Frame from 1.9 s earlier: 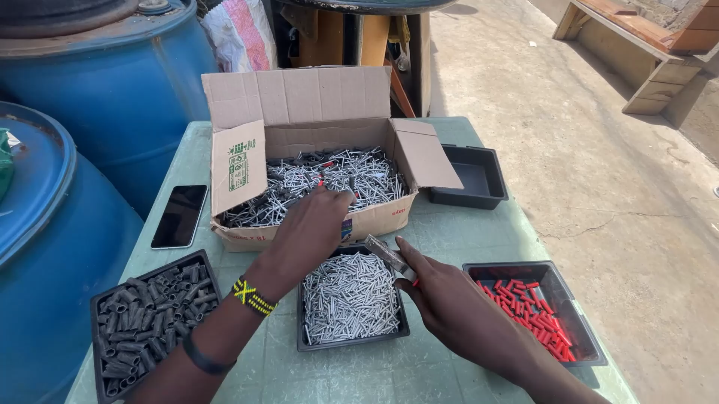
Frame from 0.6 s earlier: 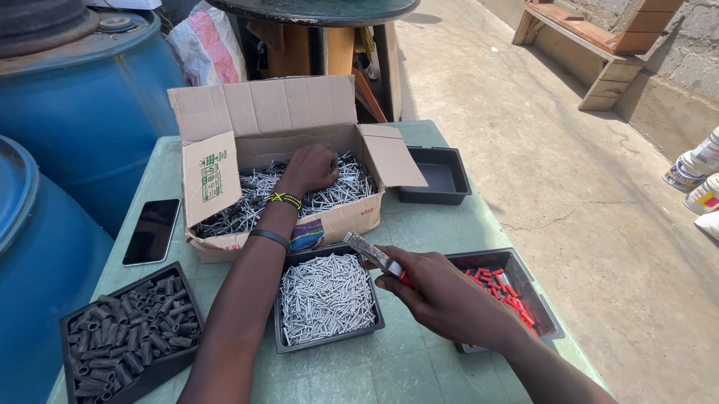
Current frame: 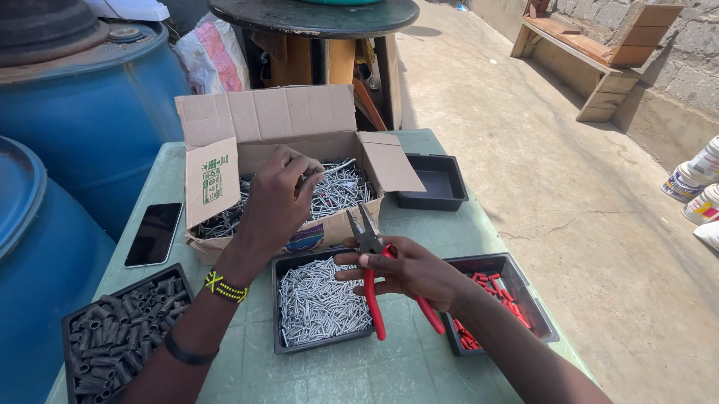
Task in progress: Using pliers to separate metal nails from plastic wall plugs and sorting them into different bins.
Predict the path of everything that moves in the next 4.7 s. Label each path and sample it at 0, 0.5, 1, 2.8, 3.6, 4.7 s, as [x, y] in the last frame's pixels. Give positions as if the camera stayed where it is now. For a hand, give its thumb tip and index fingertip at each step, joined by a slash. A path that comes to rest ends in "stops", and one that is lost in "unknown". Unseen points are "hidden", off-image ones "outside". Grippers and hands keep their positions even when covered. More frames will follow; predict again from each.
red-handled pliers: [377, 257] [371, 260] [372, 257] [350, 285] [346, 276] [350, 274]
metal nail with black wall plug: [319, 171] [338, 227] [338, 233] hidden [329, 236] [337, 246]
left hand: [320, 173]/[318, 172] [314, 239]/[319, 235] [308, 240]/[320, 237] unknown
right hand: [359, 257]/[343, 244] [350, 261]/[336, 245] [355, 257]/[340, 243] [329, 283]/[353, 309] [331, 273]/[310, 293] [334, 271]/[320, 292]

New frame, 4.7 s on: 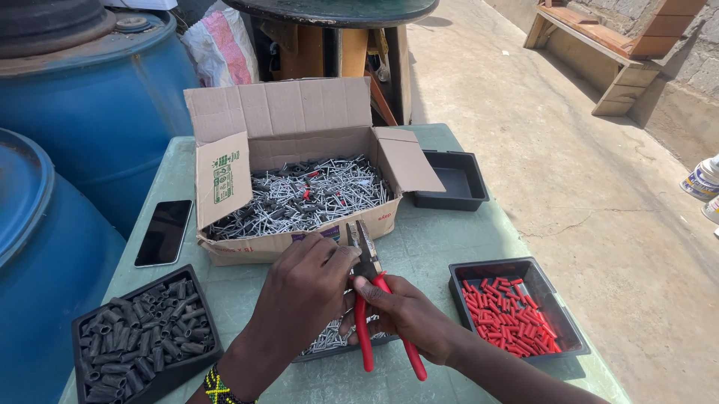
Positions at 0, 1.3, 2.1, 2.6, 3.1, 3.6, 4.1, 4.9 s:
metal nail with black wall plug: [357, 251] hidden [345, 242] [346, 237] [343, 244] hidden hidden hidden
left hand: [345, 261]/[349, 260] [425, 377]/[412, 381] [335, 236]/[330, 258] [336, 237]/[326, 254] [341, 243]/[320, 252] [347, 265]/[329, 272] [416, 381]/[417, 360] [433, 378]/[411, 381]
right hand: [355, 278]/[339, 300] [350, 274]/[362, 303] [347, 276]/[318, 288] [348, 274]/[333, 304] [350, 278]/[326, 300] [345, 286]/[326, 296] [357, 262]/[332, 280] [343, 279]/[365, 307]

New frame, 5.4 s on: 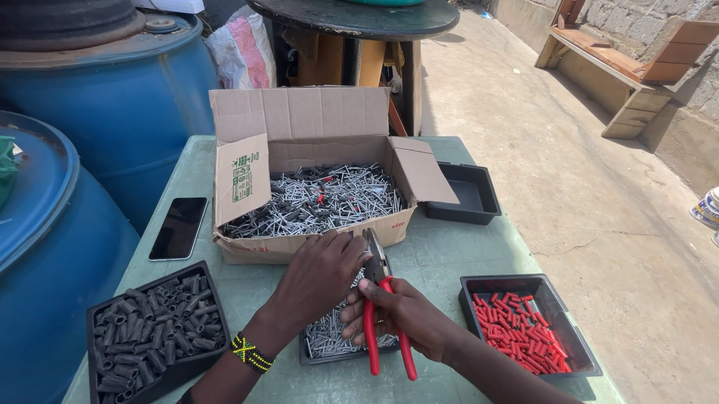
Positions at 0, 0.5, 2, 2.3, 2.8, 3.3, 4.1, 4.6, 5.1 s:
red-handled pliers: [379, 287] [372, 292] [375, 305] [379, 298] [377, 304] [374, 297] [372, 299] [378, 291] [379, 288]
left hand: [363, 257]/[358, 254] [348, 240]/[339, 269] [324, 184]/[330, 188] [325, 187]/[336, 194] [329, 186]/[337, 193] [336, 155]/[338, 157] [347, 257]/[356, 254] [352, 274]/[359, 272] [345, 267]/[352, 264]
right hand: [359, 281]/[349, 306] [353, 290]/[346, 315] [367, 329]/[341, 335] [371, 323]/[346, 326] [369, 329]/[342, 329] [365, 314]/[337, 316] [358, 302]/[335, 311] [365, 285]/[342, 290] [369, 277]/[344, 295]

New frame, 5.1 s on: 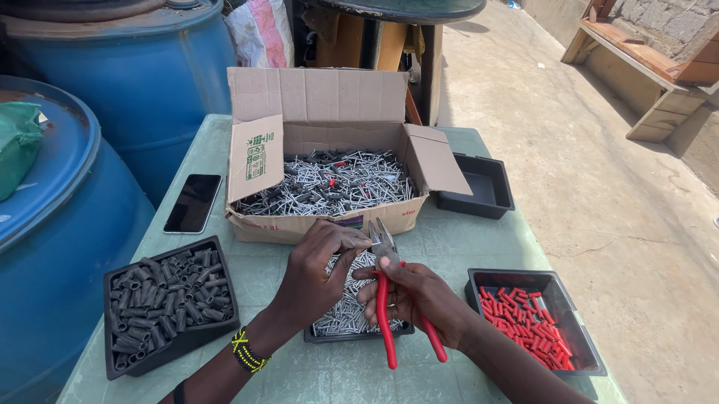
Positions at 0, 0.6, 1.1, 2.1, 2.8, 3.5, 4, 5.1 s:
red-handled pliers: [391, 272] [396, 268] [383, 281] [395, 275] [384, 276] [382, 279] [378, 291] [381, 298]
left hand: [359, 248]/[366, 245] [351, 255]/[368, 253] [432, 388]/[424, 383] [356, 248]/[361, 255] [372, 282]/[349, 262] [340, 256]/[343, 262] [359, 284]/[350, 268] [411, 370]/[419, 372]
right hand: [382, 260]/[356, 276] [388, 260]/[362, 267] [372, 267]/[343, 274] [369, 264]/[376, 294] [372, 273]/[357, 275] [371, 276]/[354, 274] [362, 288]/[353, 300] [360, 282]/[365, 308]

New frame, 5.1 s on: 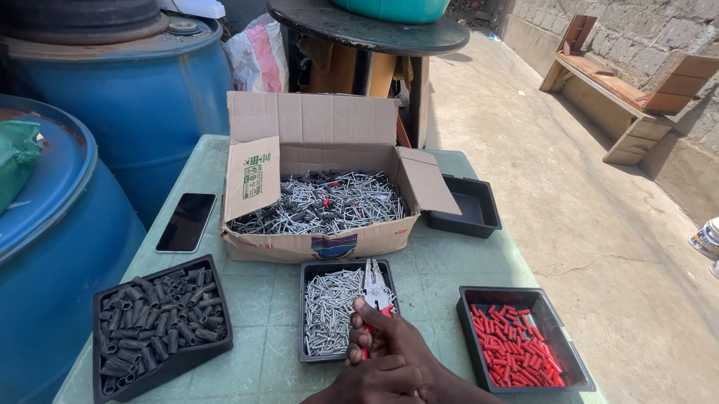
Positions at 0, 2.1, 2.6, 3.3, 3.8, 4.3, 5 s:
red-handled pliers: [377, 312] [376, 305] [384, 308] [388, 293] [383, 297] stops
right hand: [358, 296]/[362, 321] [351, 307]/[364, 337] [352, 302]/[378, 331] [370, 294]/[377, 307] [361, 297]/[356, 318] [361, 287]/[352, 324] [364, 290]/[356, 326]

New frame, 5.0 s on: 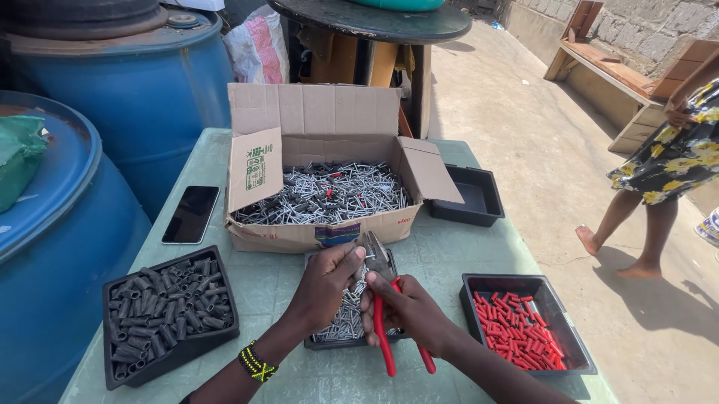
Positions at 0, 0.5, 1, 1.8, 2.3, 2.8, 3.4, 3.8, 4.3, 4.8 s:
red-handled pliers: [386, 287] [383, 288] [390, 288] [394, 291] [399, 300] [413, 285] [432, 256] [447, 248] [446, 254] [422, 260]
metal nail with black wall plug: [367, 257] [358, 257] [359, 258] [344, 242] [359, 259] hidden hidden hidden hidden hidden
left hand: [363, 248]/[353, 276] [352, 243]/[340, 279] [355, 251]/[346, 279] [337, 225]/[319, 264] [359, 255]/[343, 263] [349, 246]/[340, 251] [350, 170]/[353, 175] [342, 167]/[351, 169] [349, 164]/[357, 163] [358, 164]/[365, 154]
right hand: [368, 276]/[361, 311] [361, 285]/[353, 313] [361, 288]/[357, 304] [370, 293]/[361, 306] [374, 303]/[378, 330] [392, 290]/[376, 296] [414, 255]/[391, 247] [432, 249]/[404, 244] [430, 255]/[404, 251] [409, 257]/[383, 255]

